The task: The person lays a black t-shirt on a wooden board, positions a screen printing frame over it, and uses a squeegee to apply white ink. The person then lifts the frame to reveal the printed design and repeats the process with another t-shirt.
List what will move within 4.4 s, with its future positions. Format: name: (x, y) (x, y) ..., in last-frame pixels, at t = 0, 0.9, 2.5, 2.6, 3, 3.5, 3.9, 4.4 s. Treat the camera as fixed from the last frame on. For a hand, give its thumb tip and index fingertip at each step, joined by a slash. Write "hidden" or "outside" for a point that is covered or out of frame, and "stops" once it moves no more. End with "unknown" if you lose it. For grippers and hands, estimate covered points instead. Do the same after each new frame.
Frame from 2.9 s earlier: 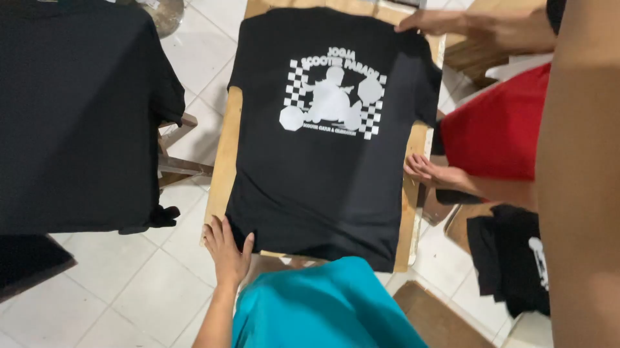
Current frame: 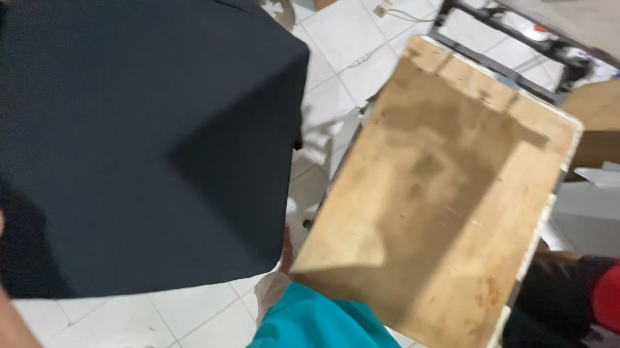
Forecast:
plain black t-shirt: hidden (430, 223) (435, 203) (434, 204) (432, 198) (390, 278) stops
screen printing frame: hidden hidden hidden hidden hidden hidden (443, 155) (421, 159)

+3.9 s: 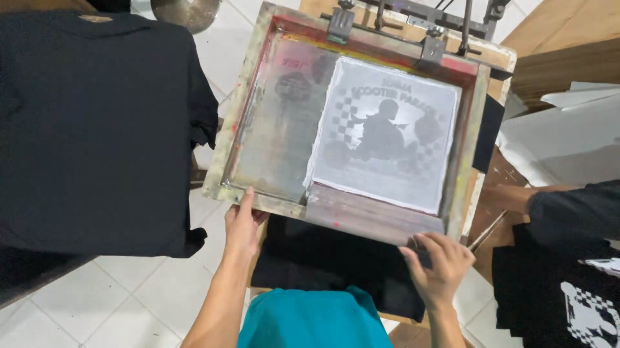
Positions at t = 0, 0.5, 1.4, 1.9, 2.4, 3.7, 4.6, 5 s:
left hand: (249, 190)/(254, 194) (262, 187)/(249, 204) (267, 186)/(259, 193) (265, 187)/(263, 193) (272, 187)/(249, 201) (270, 185)/(244, 200) (279, 230)/(263, 226) (267, 281)/(255, 265)
right hand: (401, 247)/(417, 238) (440, 249)/(442, 246) (438, 243)/(444, 255) (437, 244)/(440, 253) (432, 245)/(435, 250) (427, 244)/(429, 249) (426, 274)/(429, 279) (418, 298)/(423, 301)

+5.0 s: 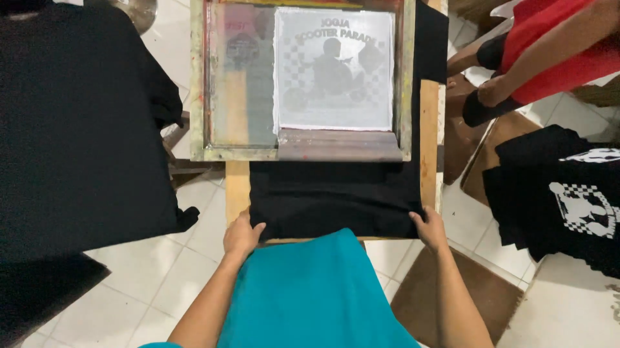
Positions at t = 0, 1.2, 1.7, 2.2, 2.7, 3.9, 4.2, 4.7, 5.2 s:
plain black t-shirt: (335, 195) (330, 191) (337, 193) (332, 202) (329, 209) (326, 207) (326, 208) (332, 195) (332, 195)
squeegee: (339, 146) (339, 146) (339, 146) (339, 146) (339, 146) (339, 146) (339, 146) (339, 146) (337, 116)
left hand: (265, 222)/(251, 214) (252, 237)/(247, 237) (261, 208)/(244, 195) (242, 156)/(239, 163) (240, 155)/(239, 168) (251, 131)/(245, 155) (251, 132)/(247, 157) (294, 160)/(276, 141) (293, 119)/(289, 102)
right hand: (410, 212)/(416, 214) (418, 223)/(422, 217) (411, 191)/(418, 185) (406, 177)/(415, 172) (405, 178)/(415, 174) (402, 163)/(416, 159) (401, 165)/(415, 162) (372, 159)/(387, 132) (378, 118)/(380, 106)

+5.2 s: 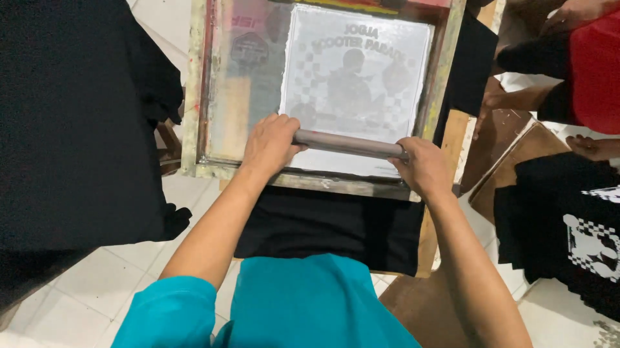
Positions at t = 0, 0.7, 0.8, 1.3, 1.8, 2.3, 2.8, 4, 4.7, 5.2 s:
squeegee: (349, 146) (344, 164) (343, 166) (363, 23) (361, 38) (346, 144) (348, 134) (406, 106) stops
left hand: (297, 151)/(295, 133) (288, 166)/(291, 153) (286, 168)/(289, 156) (295, 13)/(302, 0) (313, 29)/(302, 10) (287, 147)/(291, 129) (290, 127)/(294, 113) (431, 29)/(429, 38) (430, 32)/(430, 37) (432, 26)/(429, 35)
right hand: (393, 161)/(397, 148) (391, 175)/(389, 164) (390, 180)/(388, 167) (416, 29)/(422, 28) (409, 41)/(416, 38) (395, 150)/(394, 139) (401, 137)/(399, 130) (398, 148)/(425, 128) (404, 143)/(430, 126) (408, 142)/(430, 127)

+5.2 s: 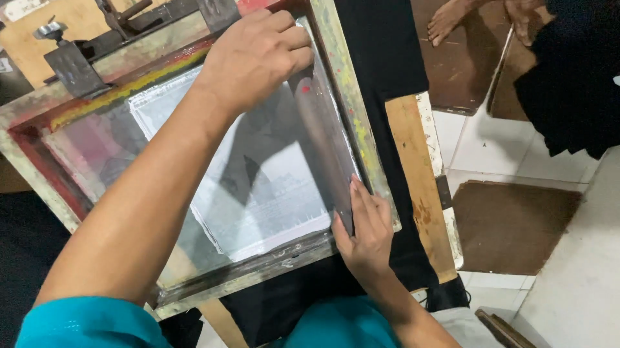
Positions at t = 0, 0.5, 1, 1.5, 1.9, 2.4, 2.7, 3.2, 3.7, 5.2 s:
squeegee: (326, 140) (327, 138) (267, 173) (180, 72) (194, 80) (249, 184) (274, 240) (215, 126) (215, 101) (199, 74)
left hand: (288, 47)/(290, 61) (286, 50)/(286, 66) (199, 129)/(197, 127) (120, 123)/(102, 104) (140, 119)/(112, 127) (194, 210)/(180, 211) (219, 264)/(210, 267) (153, 157)/(140, 156) (161, 130)/(137, 125) (137, 116)/(108, 116)
right hand: (338, 208)/(352, 185) (340, 202)/(353, 181) (318, 227)/(317, 200) (258, 47)/(243, 26) (262, 54)/(263, 41) (319, 162)/(309, 163) (348, 224)/(327, 215) (283, 96)/(285, 100) (283, 82)/(291, 73) (279, 50)/(276, 32)

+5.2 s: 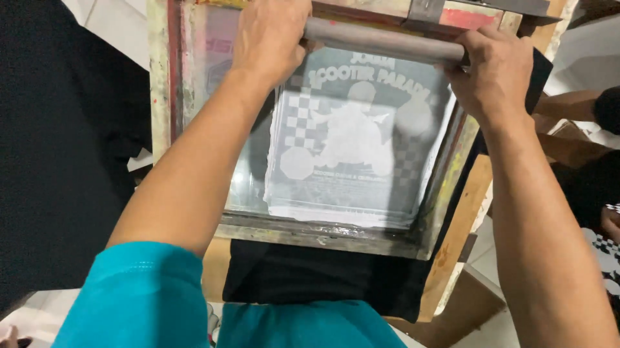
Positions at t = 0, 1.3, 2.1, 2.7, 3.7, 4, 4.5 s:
squeegee: (382, 43) (343, 237) (348, 247) stops
left hand: (305, 42)/(293, 27) (279, 232)/(280, 228) (166, 198)/(169, 203) (163, 193)/(164, 201) stops
right hand: (446, 64)/(460, 51) (398, 252)/(397, 240) (354, 255)/(350, 244) (354, 259)/(350, 250) stops

